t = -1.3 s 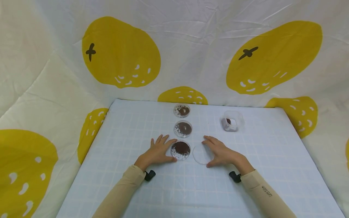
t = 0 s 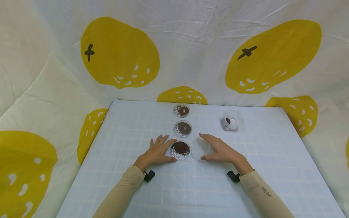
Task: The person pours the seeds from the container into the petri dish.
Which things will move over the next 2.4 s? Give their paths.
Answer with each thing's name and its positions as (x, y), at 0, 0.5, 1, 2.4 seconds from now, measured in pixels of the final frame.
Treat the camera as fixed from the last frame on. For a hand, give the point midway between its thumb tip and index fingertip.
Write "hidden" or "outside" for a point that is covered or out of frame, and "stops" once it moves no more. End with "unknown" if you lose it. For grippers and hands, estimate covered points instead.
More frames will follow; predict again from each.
clear petri dish lid: (202, 148) (197, 146) (190, 147) (178, 150)
right hand: (200, 147) (196, 146) (188, 146) (176, 152)

